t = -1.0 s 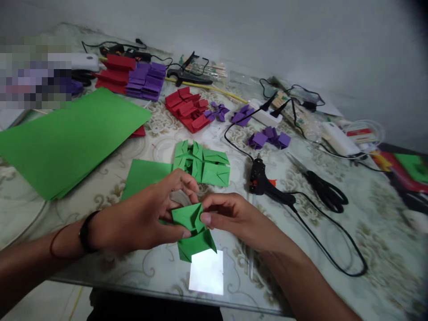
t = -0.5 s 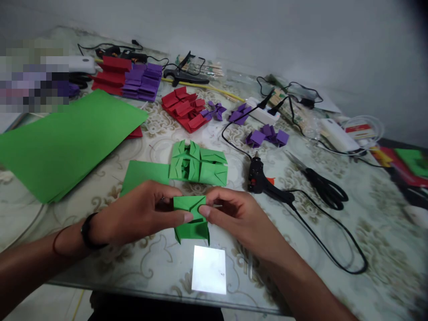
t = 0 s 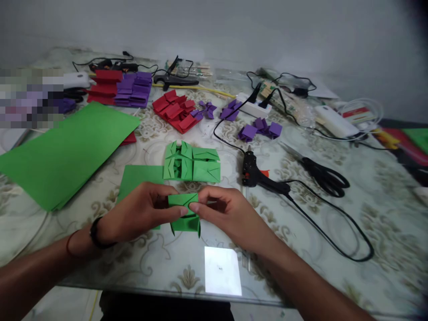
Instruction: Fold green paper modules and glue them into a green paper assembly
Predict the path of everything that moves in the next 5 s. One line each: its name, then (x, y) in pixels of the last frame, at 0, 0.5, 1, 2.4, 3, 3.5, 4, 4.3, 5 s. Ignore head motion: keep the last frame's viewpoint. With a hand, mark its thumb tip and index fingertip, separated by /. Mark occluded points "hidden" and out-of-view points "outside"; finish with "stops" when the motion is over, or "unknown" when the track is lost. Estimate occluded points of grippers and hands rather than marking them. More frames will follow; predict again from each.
folded green paper module: (184, 214) (181, 219) (179, 219) (182, 211) (182, 227) (181, 227) (177, 230) (177, 231) (172, 232)
left hand: (188, 210)/(168, 218) (186, 213)/(168, 220) (189, 213)/(166, 221) (181, 206)/(164, 222) (185, 223)/(169, 235) (185, 221)/(157, 228) (183, 225)/(155, 228) stops
right hand: (182, 209)/(200, 214) (181, 212)/(197, 218) (183, 206)/(197, 220) (181, 205)/(201, 215) (185, 222)/(203, 231) (183, 214)/(202, 230) (180, 211)/(197, 229) (178, 213)/(191, 232) (181, 215)/(186, 231)

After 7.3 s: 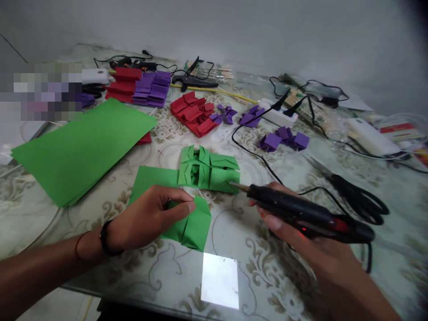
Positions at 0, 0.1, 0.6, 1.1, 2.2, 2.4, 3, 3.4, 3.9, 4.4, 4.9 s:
folded green paper module: (190, 223) (190, 224) (191, 229) (191, 230) (186, 217) (185, 214) (186, 208) (192, 209) (190, 205) (189, 202) (192, 214)
black hot glue gun with orange trigger: (304, 214) (284, 223) (268, 227) (266, 227) (271, 225) (271, 225) (269, 224) (265, 221) (247, 231) (301, 187) (302, 187)
left hand: (195, 203)/(189, 222) (196, 206)/(192, 223) (197, 209)/(201, 224) (196, 210)/(197, 222) (191, 198)/(187, 209) (191, 195)/(188, 205) (190, 191)/(187, 201) (194, 197)/(199, 196) (191, 197)/(199, 192) (193, 194)/(193, 183) (195, 209)/(202, 196)
right hand: (257, 211)/(267, 223) (244, 220)/(250, 230) (232, 222)/(244, 236) (229, 221)/(244, 235) (235, 219)/(253, 236) (235, 219)/(248, 234) (235, 219)/(254, 237) (234, 216)/(258, 236) (234, 227)/(242, 235) (271, 186)/(290, 200) (307, 187)/(317, 174)

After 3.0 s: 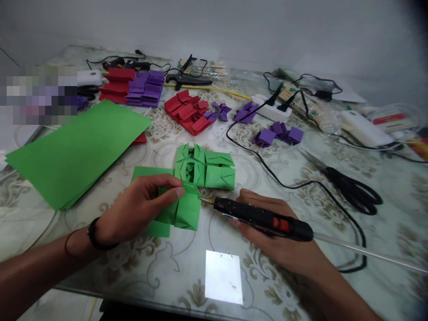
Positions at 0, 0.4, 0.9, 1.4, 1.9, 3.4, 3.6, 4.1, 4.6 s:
folded green paper module: (181, 206) (187, 207) (185, 203) (184, 200) (186, 212) (191, 225) stops
black hot glue gun with orange trigger: (261, 218) (256, 215) (239, 226) (289, 181) (294, 181) (299, 185) stops
left hand: (184, 189)/(182, 200) (188, 195)/(194, 194) (186, 195)/(194, 190) (187, 192)/(187, 182) (190, 207)/(197, 193) (193, 215)/(198, 209) (194, 215)/(199, 211) (196, 222)/(194, 227) (195, 219)/(186, 232)
right hand: (230, 215)/(248, 232) (228, 212)/(252, 230) (229, 223)/(236, 230) (265, 181)/(282, 194) (301, 181)/(310, 168) (202, 215)/(209, 225) (200, 216)/(203, 224) (200, 214)/(204, 226) (202, 212)/(205, 224)

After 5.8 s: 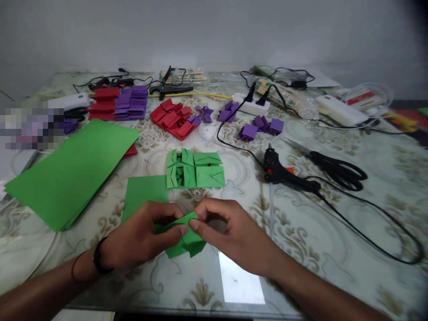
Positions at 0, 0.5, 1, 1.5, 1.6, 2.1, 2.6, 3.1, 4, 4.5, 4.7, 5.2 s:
left hand: (189, 226)/(179, 238) (187, 228)/(175, 241) (187, 226)/(175, 239) (191, 230)/(174, 246) (190, 230)/(175, 247) (189, 227)/(173, 244) (188, 229)/(179, 244) (186, 222)/(176, 245) (185, 220)/(168, 241) (184, 217)/(170, 240) (186, 221)/(175, 242) (189, 225)/(177, 247)
right hand: (187, 221)/(200, 233) (189, 221)/(198, 233) (195, 209)/(197, 223) (198, 234)/(204, 238) (199, 234)/(206, 239) (202, 224)/(205, 233) (189, 222)/(196, 232) (190, 220)/(194, 232) (191, 217)/(193, 231) (199, 207)/(197, 214) (189, 220)/(194, 227) (192, 221)/(196, 236)

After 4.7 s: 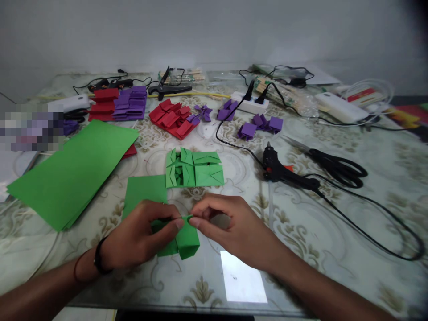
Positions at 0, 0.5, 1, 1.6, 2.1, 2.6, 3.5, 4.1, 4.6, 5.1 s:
right hand: (189, 218)/(193, 225) (191, 220)/(195, 235) (194, 209)/(195, 216) (186, 224)/(195, 228) (190, 215)/(194, 226) (186, 222)/(195, 231) (187, 222)/(196, 235) (187, 222)/(194, 231) (191, 215)/(198, 232) (187, 223)/(197, 231)

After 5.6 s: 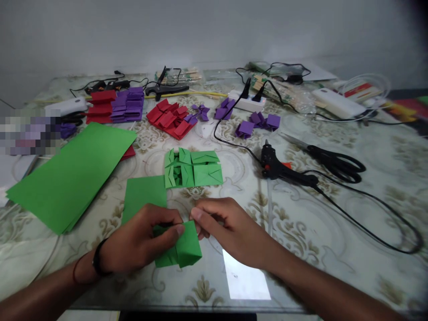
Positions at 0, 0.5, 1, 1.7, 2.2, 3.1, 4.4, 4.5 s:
folded green paper module: (181, 244) (182, 237) (184, 231) (185, 234) (179, 212) (179, 219) (174, 219) (173, 222)
left hand: (186, 226)/(175, 248) (185, 220)/(179, 238) (187, 220)/(189, 232) (182, 221)/(179, 237) (179, 205)/(178, 214) (182, 213)/(157, 226) (181, 212)/(174, 218) (181, 215)/(172, 217)
right hand: (189, 210)/(199, 234) (196, 215)/(192, 219) (196, 213)/(194, 218) (203, 210)/(203, 222) (195, 202)/(208, 218) (189, 215)/(203, 230) (228, 176)/(224, 200) (230, 176)/(224, 192)

